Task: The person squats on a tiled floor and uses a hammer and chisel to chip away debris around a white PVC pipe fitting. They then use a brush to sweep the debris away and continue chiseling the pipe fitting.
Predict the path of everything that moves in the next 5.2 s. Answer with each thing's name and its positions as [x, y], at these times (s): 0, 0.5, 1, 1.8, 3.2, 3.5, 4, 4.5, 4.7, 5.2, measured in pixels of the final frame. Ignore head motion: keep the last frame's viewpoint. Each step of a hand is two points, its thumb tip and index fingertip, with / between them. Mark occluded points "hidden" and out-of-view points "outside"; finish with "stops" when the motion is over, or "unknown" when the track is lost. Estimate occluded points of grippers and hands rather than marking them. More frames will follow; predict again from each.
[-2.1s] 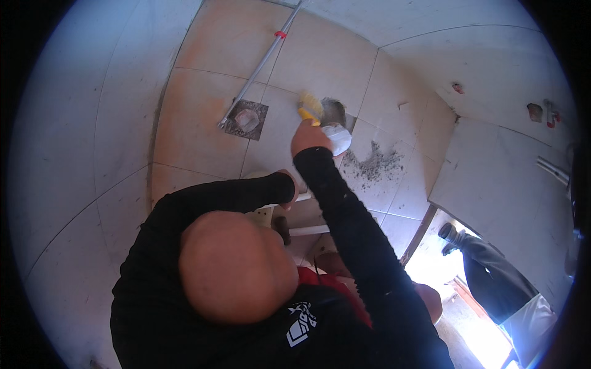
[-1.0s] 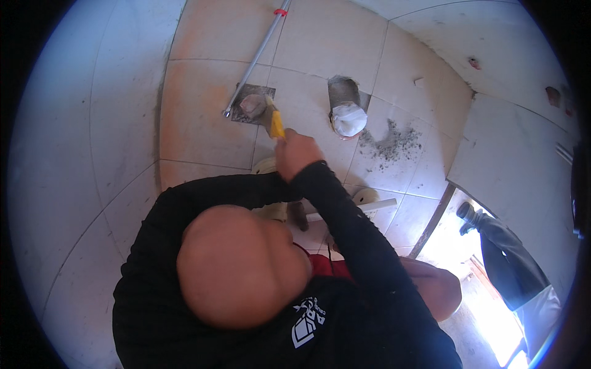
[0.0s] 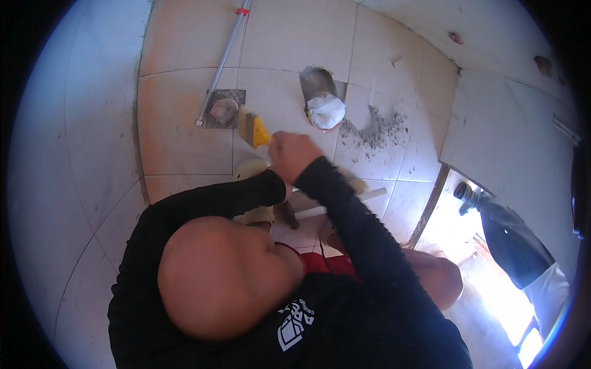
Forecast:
yellow paintbrush: [259, 134] [255, 85] [262, 86] [383, 134] [391, 130] [382, 128] [370, 151] [383, 157] [366, 164] [406, 119]
chisel with white pipe handle: hidden [298, 185] [293, 185] [292, 185] [286, 187] [263, 182] [251, 192] [249, 186] [249, 182] [249, 181]
left hand: [285, 191]/[281, 186] [286, 190]/[283, 185] [278, 191]/[277, 186] [272, 197]/[272, 191] [271, 198]/[269, 188] [250, 194]/[247, 182] [237, 201]/[232, 188] [239, 190]/[235, 177] stops
right hand: [277, 143]/[282, 142] [257, 105]/[263, 105] [285, 96]/[285, 85] [399, 149]/[392, 135] [401, 138]/[398, 131] [396, 141]/[392, 130] [386, 162]/[381, 152] [397, 168]/[392, 158] [383, 172]/[378, 163] [415, 133]/[415, 123]

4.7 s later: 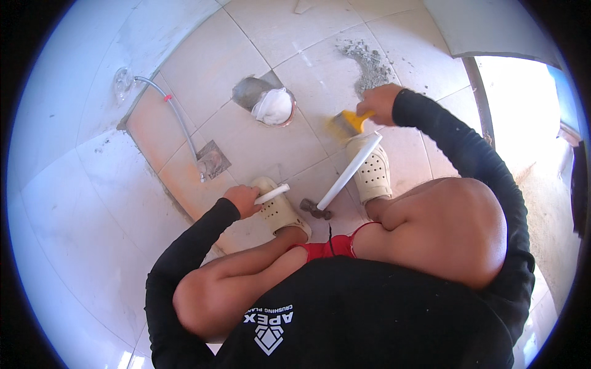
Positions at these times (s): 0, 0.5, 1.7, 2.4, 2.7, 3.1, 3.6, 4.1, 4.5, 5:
yellow paintbrush: [353, 121] [348, 48] [390, 75] [369, 84] [418, 103] [419, 100] [433, 129] [474, 140] [457, 156] [367, 94]
chisel with white pipe handle: [267, 196] [266, 196] [265, 197] [264, 195] [264, 196] [262, 195] [250, 199] [247, 193] [248, 193] [255, 191]
left hand: [260, 207]/[253, 198] [260, 207]/[252, 198] [260, 209]/[251, 201] [258, 208]/[247, 200] [260, 209]/[249, 201] [257, 208]/[246, 200] [243, 209]/[236, 199] [240, 203]/[232, 193] [241, 204]/[232, 194] [249, 203]/[245, 192]
right hand: [378, 117]/[366, 111] [371, 51]/[363, 41] [408, 80]/[404, 73] [393, 92]/[385, 82] [434, 111]/[430, 103] [435, 118]/[429, 104] [445, 143]/[439, 132] [481, 153]/[480, 144] [467, 169]/[466, 160] [389, 106]/[386, 96]

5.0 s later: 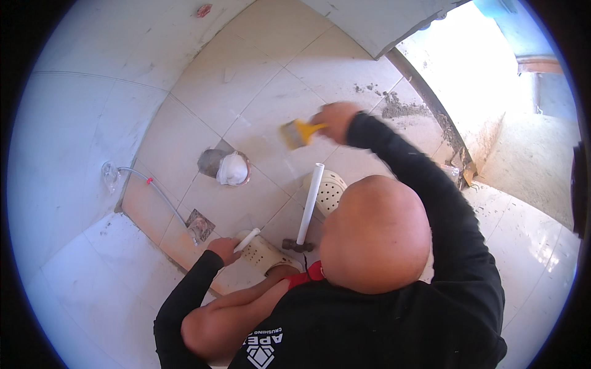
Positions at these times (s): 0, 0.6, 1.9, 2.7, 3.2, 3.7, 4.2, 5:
yellow paintbrush: [303, 132] [382, 98] [255, 78] [360, 58] [254, 63] [409, 77] [256, 86] [271, 95]
right hand: [325, 135]/[321, 127] [392, 100]/[392, 98] [270, 76]/[269, 71] [371, 58]/[372, 54] [266, 62]/[267, 61] [413, 86]/[416, 84] [270, 90]/[272, 86] [287, 96]/[290, 89]

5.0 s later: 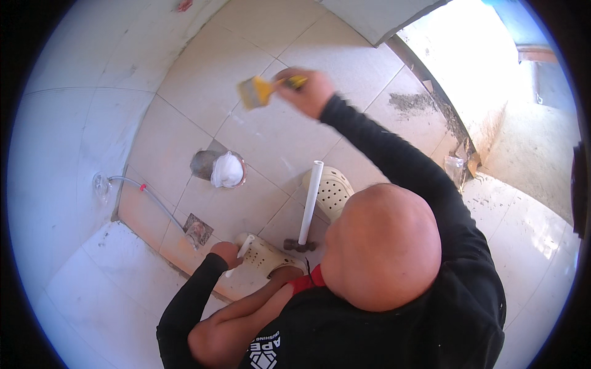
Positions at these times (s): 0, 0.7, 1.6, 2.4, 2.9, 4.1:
yellow paintbrush: [263, 89] [437, 97] [452, 100] [403, 123] [427, 95] [393, 125]
right hand: [281, 90]/[284, 82] [448, 97]/[448, 100] [470, 109]/[466, 115] [430, 126]/[425, 129] [450, 102]/[445, 108] [422, 135]/[414, 136]

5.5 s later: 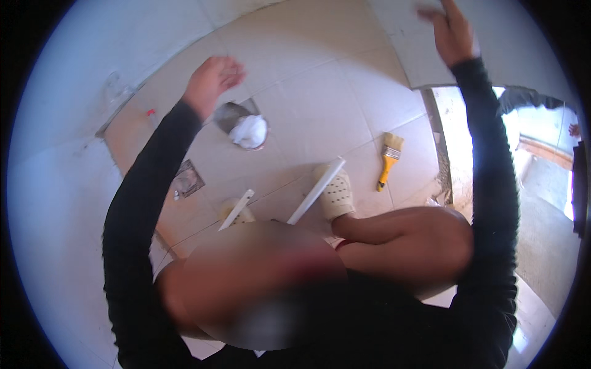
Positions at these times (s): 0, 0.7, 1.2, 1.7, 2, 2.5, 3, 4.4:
yellow paintbrush: [390, 159] [390, 159] [395, 157] [296, 90] [223, 108] [284, 160] [261, 184] [206, 200]
chisel with white pipe handle: [236, 211] [236, 211] [236, 211] [236, 211] [245, 207] [160, 136] [211, 154] outside
left hand: [223, 62]/[235, 65] [281, 33]/[293, 33] [173, 76]/[186, 54] [206, 152]/[203, 148] [247, 214]/[238, 206] [168, 143]/[165, 135] [234, 148]/[235, 137] outside
right hand: [435, 20]/[421, 1] [296, 55]/[296, 30] [394, 168]/[407, 172] [339, 106]/[342, 92] [278, 106]/[274, 95] [305, 173]/[311, 163] [271, 195]/[278, 189] [231, 184]/[240, 178]

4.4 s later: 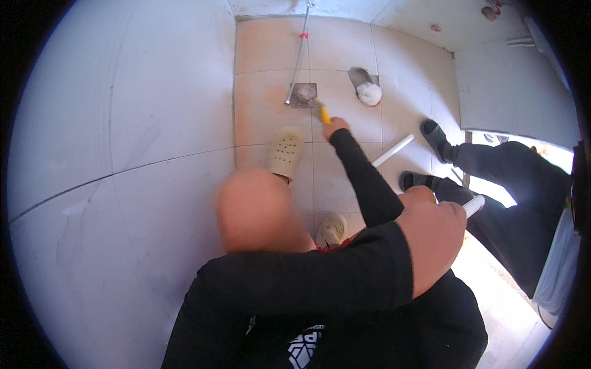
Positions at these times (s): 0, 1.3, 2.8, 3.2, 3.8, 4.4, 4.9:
yellow paintbrush: [324, 114] [324, 123] [295, 110] [288, 111] [281, 108] [290, 101] [303, 111]
chisel with white pipe handle: [467, 210] [456, 239] [468, 235] [469, 233] [470, 237] [465, 229] [469, 237]
left hand: [439, 241]/[441, 221] [422, 277]/[419, 261] [438, 271]/[436, 251] [426, 256]/[433, 240] [427, 251]/[443, 251] [435, 265]/[438, 242] [431, 266]/[433, 250]
right hand: [325, 125]/[331, 126] [315, 126]/[322, 132] [302, 108]/[304, 103] [298, 109]/[302, 106] [287, 112]/[291, 109] [293, 107]/[297, 105] [314, 114]/[318, 110]

